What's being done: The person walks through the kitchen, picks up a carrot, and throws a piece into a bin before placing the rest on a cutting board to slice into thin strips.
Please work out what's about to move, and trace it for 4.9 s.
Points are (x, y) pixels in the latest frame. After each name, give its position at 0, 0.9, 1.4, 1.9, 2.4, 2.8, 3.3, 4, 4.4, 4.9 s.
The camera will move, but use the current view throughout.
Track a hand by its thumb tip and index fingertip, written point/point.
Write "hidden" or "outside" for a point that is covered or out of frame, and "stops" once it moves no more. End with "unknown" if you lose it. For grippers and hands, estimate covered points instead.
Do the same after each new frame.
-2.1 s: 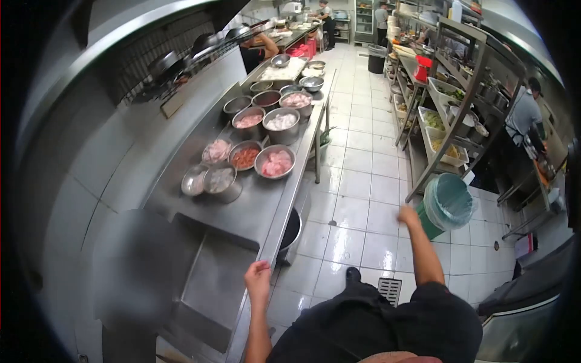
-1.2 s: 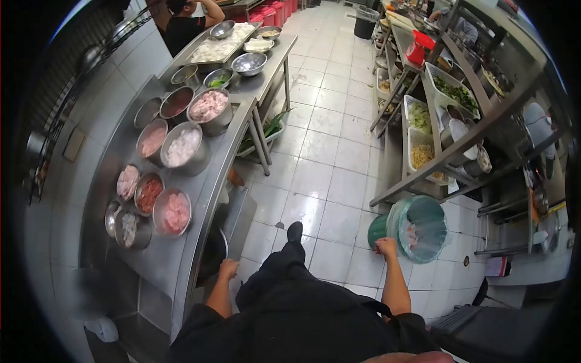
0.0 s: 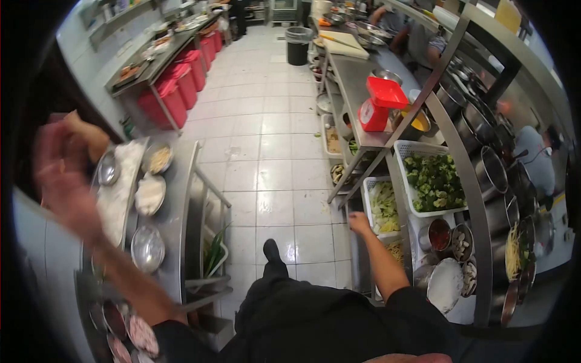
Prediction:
left hand: (66, 177)/(65, 152) outside outside outside (287, 12)/(286, 10) (300, 15)/(301, 14) (318, 22)/(321, 23) (320, 23)/(322, 24) (323, 18)/(325, 18) (351, 25)/(352, 24)
right hand: (349, 218)/(349, 214) (328, 183)/(330, 183) (305, 92)/(306, 95) (310, 81)/(310, 82) (319, 40)/(320, 41) (329, 37)/(330, 38) (328, 35)/(333, 38) (332, 45)/(340, 46) (330, 40)/(337, 44) (329, 40)/(333, 43)

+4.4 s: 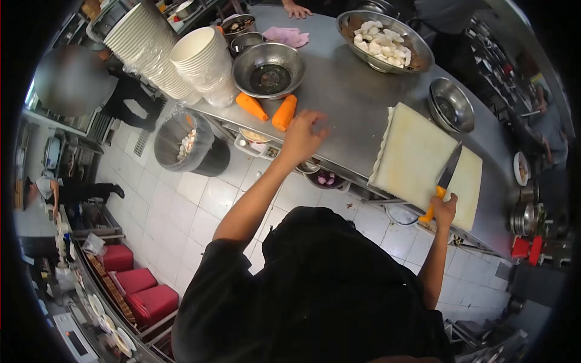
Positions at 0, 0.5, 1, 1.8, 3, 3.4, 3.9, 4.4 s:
peeled carrot: (285, 112) (285, 112) (285, 112) (285, 112) (283, 115) (237, 157) (130, 194) (114, 194)
pink cloth: (286, 36) (286, 36) (281, 34) (344, 85) (349, 137) stops
left hand: (326, 130)/(323, 118) (336, 53)/(323, 45) (302, 34)/(289, 31) (358, 110)/(357, 110) (287, 115)/(282, 111) (234, 146)/(241, 145) (126, 191)/(134, 183) (111, 191)/(115, 190)
right hand: (434, 197)/(451, 194) (432, 198)/(442, 196) (435, 199)/(439, 201) (436, 202)/(439, 204) (341, 156)/(341, 148) (284, 142)/(287, 135) (242, 176)/(246, 175) (239, 185)/(243, 185)

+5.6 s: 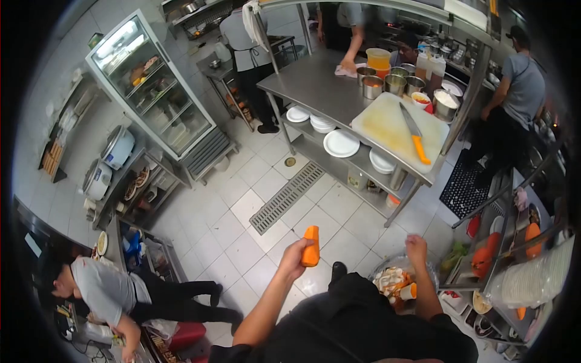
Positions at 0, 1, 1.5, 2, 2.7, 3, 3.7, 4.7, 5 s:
peeled carrot: (310, 246) (400, 143) (409, 136) (409, 140) (407, 137) (408, 137) stops
yellow-handled chef's knife: (414, 132) (419, 133) (421, 143) (420, 140) (418, 142) (416, 142) (417, 140) stops
left hand: (310, 240)/(314, 241) (394, 134)/(403, 131) (402, 127)/(410, 120) (410, 132)/(413, 129) stops
right hand: (408, 240)/(409, 236) (421, 150)/(428, 146) (419, 160)/(425, 158) (419, 157)/(424, 159) (416, 159)/(421, 160) (413, 158)/(418, 160) (414, 158)/(419, 158) (412, 155)/(417, 156) (410, 154)/(416, 155)

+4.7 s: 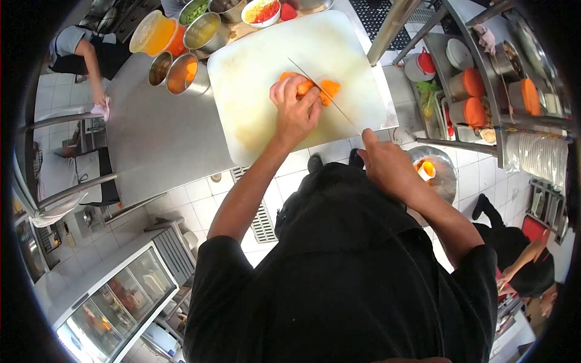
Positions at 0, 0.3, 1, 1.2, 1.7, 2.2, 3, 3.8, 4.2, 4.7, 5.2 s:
yellow-handled chef's knife: (336, 106) (330, 99) (338, 108) (341, 116) (337, 111) (329, 99) (414, 132) (409, 130) (372, 132) (354, 137) (338, 117)
carrot end piece: (331, 88) (331, 88) (331, 88) (331, 88) (331, 88) (331, 88) (357, 62) hidden hidden hidden hidden
left hand: (316, 100)/(318, 91) (316, 98)/(317, 89) (316, 100)/(316, 92) (315, 99)/(315, 91) (314, 98)/(315, 89) (315, 97)/(314, 88) (354, 67)/(359, 59) (321, 92)/(324, 85) (308, 100)/(309, 94) (311, 95)/(311, 91) (310, 95)/(310, 88)
right hand: (364, 151)/(371, 144) (354, 140)/(362, 132) (359, 149)/(366, 139) (366, 160)/(374, 151) (364, 156)/(369, 148) (348, 134)/(356, 126) (415, 178)/(425, 169) (414, 174)/(423, 166) (391, 175)/(401, 170) (374, 178)/(384, 175) (360, 161)/(370, 155)

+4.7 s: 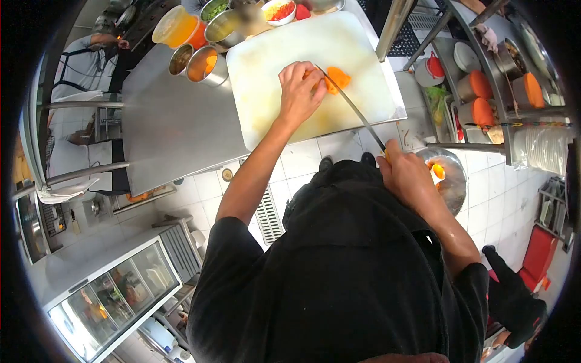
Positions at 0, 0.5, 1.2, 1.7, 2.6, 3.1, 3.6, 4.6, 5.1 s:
yellow-handled chef's knife: (362, 119) (348, 101) (338, 89) (347, 103) (335, 91) (333, 89) (330, 86) (328, 86) (324, 81)
left hand: (322, 83)/(322, 79) (321, 83)/(321, 77) (322, 84)/(321, 77) (318, 83)/(317, 76) (319, 82)/(318, 75) (319, 82)/(318, 76) (320, 83)/(320, 76) (311, 78)/(312, 72) (312, 79)/(311, 72)
right hand: (383, 158)/(393, 156) (368, 142)/(379, 137) (354, 119)/(360, 114) (367, 140)/(376, 136) (353, 126)/(361, 122) (350, 121)/(355, 116) (353, 121)/(353, 116) (348, 116)/(350, 110) (344, 114)/(347, 108)

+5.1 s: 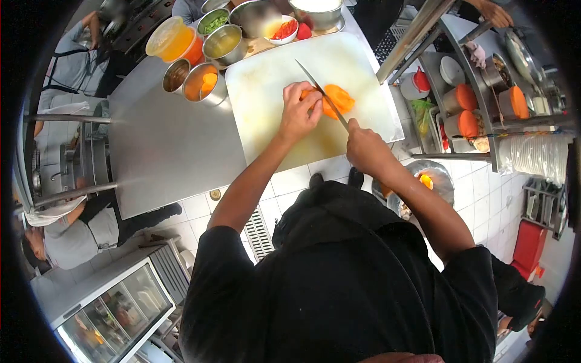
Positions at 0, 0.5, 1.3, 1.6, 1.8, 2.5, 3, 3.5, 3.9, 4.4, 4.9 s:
peeled carrot: (313, 99) (313, 101) (313, 102) (327, 104) (328, 103) (320, 104) (318, 102) (318, 100) (315, 97) (315, 98) (316, 102)
yellow-handled chef's knife: (333, 107) (330, 104) (359, 109) (388, 137) (388, 143) (358, 135) (350, 136) (346, 128) (337, 118) (337, 118) (343, 118)
left hand: (320, 104)/(320, 97) (319, 104)/(320, 97) (321, 102)/(321, 94) (342, 95)/(355, 86) (340, 101)/(351, 96) (321, 102)/(322, 98) (318, 101)/(322, 96) (317, 103)/(320, 97) stops
right hand: (353, 140)/(355, 134) (350, 141)/(351, 131) (372, 144)/(373, 138) (394, 168)/(399, 165) (396, 172)/(399, 169) (378, 174)/(381, 167) (370, 178)/(372, 171) (368, 166)/(368, 158) (358, 153)/(358, 146) (354, 152)/(353, 143) (358, 151)/(357, 141)

